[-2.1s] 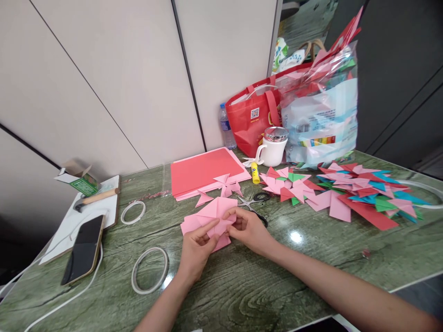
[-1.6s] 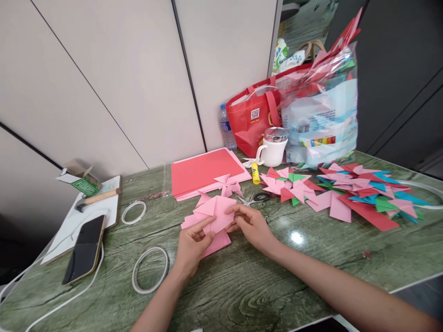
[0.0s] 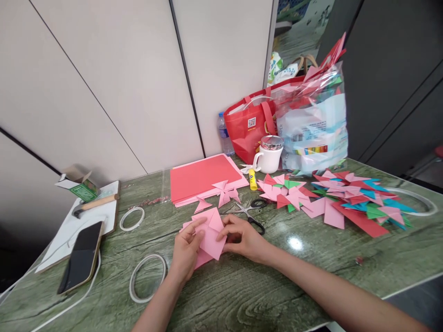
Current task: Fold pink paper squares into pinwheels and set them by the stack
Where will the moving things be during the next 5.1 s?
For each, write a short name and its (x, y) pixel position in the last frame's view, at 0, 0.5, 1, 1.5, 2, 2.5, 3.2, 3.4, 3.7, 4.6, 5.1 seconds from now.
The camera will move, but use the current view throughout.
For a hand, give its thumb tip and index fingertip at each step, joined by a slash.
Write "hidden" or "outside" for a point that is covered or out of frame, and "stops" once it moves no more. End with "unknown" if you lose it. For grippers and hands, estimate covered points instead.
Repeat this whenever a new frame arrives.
folded pink paper piece: (212, 233) (212, 233) (213, 231) (215, 228) (217, 228) (214, 225) (216, 221) (216, 222) (215, 222) (218, 224) (214, 221)
left hand: (208, 231)/(206, 220) (210, 234)/(209, 221) (213, 237)/(209, 217) (217, 239)/(211, 215) (223, 242)/(215, 220) (219, 239)/(213, 220) (220, 240)/(217, 221) (220, 240)/(218, 222) (220, 240)/(220, 228) (222, 241)/(221, 227) (218, 239)/(216, 225)
right hand: (219, 250)/(217, 244) (222, 256)/(219, 241) (221, 249)/(220, 244) (218, 247)/(221, 239) (220, 236)/(227, 237) (221, 234)/(222, 233) (223, 230)/(223, 230) (222, 231)/(222, 230) (222, 230)/(222, 230) (224, 238)/(221, 233) (229, 231)/(218, 230)

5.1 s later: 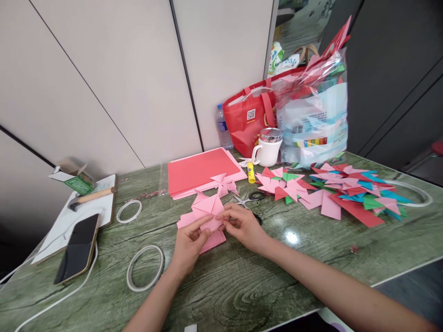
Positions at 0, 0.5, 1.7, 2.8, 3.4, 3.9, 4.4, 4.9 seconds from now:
folded pink paper piece: (211, 212) (210, 211) (212, 215) (218, 232) (211, 224) (222, 225) (216, 223) (212, 216)
left hand: (214, 230)/(213, 217) (211, 227)/(210, 214) (208, 224)/(201, 205) (215, 226)/(216, 232) (207, 221)/(208, 227) (220, 231)/(223, 235) (217, 229)/(219, 218) (209, 231)/(213, 223)
right hand: (225, 223)/(215, 221) (227, 222)/(213, 217) (223, 218)/(222, 214) (224, 222)/(216, 215) (220, 229)/(216, 203) (225, 211)/(226, 203) (225, 219)/(222, 220) (223, 228)/(216, 223)

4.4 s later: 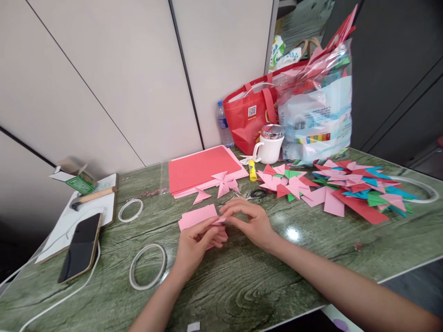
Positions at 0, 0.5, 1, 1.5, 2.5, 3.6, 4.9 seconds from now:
folded pink paper piece: (218, 221) (214, 214) (214, 213) (212, 212) (215, 214) stops
left hand: (219, 228)/(220, 217) (210, 230)/(214, 221) (215, 232)/(215, 225) (215, 227)/(197, 205) (217, 226)/(214, 220) (217, 228)/(215, 229) (216, 224)/(215, 226)
right hand: (226, 217)/(224, 218) (225, 226)/(218, 221) (220, 230)/(219, 226) (219, 227)/(221, 221) (217, 227)/(219, 216) (218, 231)/(218, 215) (219, 225)/(219, 208)

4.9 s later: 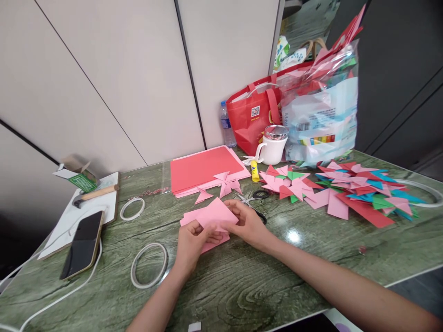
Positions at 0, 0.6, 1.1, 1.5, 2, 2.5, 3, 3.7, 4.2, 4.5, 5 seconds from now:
folded pink paper piece: (217, 215) (218, 217) (220, 221) (220, 219) (217, 212) (216, 218) (215, 223) (219, 232) (221, 235) (222, 234) (219, 232)
left hand: (218, 224)/(217, 226) (207, 223)/(212, 218) (211, 221)/(216, 233) (213, 221)/(213, 219) (211, 221)/(201, 203) (212, 222)/(204, 204) (217, 224)/(208, 208) (217, 224)/(214, 237) (216, 223)/(217, 236) (219, 225)/(220, 233) (217, 225)/(215, 226)
right hand: (222, 225)/(222, 208) (231, 205)/(222, 214) (225, 216)/(228, 218) (226, 215)/(226, 214) (230, 213)/(233, 212) (230, 222)/(220, 219) (223, 226)/(215, 218) (221, 226)/(219, 220) (221, 227)/(218, 226) (222, 227)/(223, 228) (220, 224)/(226, 228)

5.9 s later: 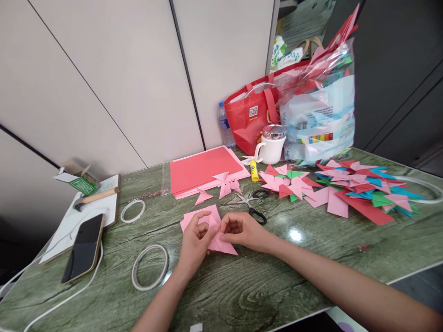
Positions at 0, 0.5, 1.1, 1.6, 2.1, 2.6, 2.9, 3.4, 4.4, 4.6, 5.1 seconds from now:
folded pink paper piece: (219, 238) (219, 223) (218, 224) (222, 226) (223, 229) (219, 224) (218, 225) (218, 226) (220, 230) (221, 231) (222, 235)
left hand: (219, 224)/(211, 215) (221, 229)/(216, 221) (219, 229)/(219, 227) (219, 227)/(222, 230) (222, 228)/(225, 227) (218, 225)/(220, 223) (218, 226)/(222, 226) (217, 226)/(221, 223) (220, 224)/(223, 236) (223, 227)/(224, 236) (230, 235)/(230, 244)
right hand: (219, 240)/(223, 236) (221, 227)/(219, 219) (223, 225)/(221, 224) (226, 223)/(221, 219) (222, 229)/(219, 227) (222, 227)/(223, 222) (221, 229)/(223, 223) (222, 224)/(224, 226) (220, 227)/(225, 228) (221, 227)/(226, 228) (221, 228)/(225, 232)

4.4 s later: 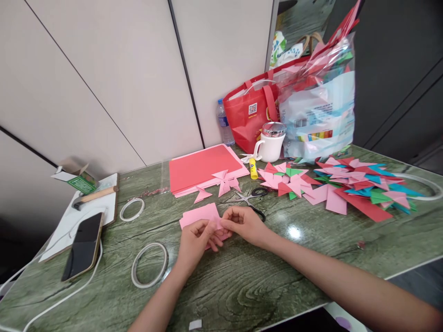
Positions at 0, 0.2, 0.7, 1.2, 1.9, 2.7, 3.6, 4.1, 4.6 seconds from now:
folded pink paper piece: (219, 228) (219, 229) (221, 233) (217, 229) (241, 179) (199, 193) stops
left hand: (219, 222)/(221, 234) (222, 225)/(222, 234) (229, 232)/(228, 242) (215, 222)/(215, 237) (221, 237)/(208, 215) (222, 244)/(216, 227) (221, 242)/(218, 228) (223, 240)/(217, 229) (218, 231)/(218, 231)
right hand: (219, 225)/(224, 226) (219, 225)/(224, 226) (219, 226)/(223, 230) (219, 222)/(223, 231) (246, 193)/(242, 201) (222, 218)/(220, 216) (223, 223)/(219, 224) stops

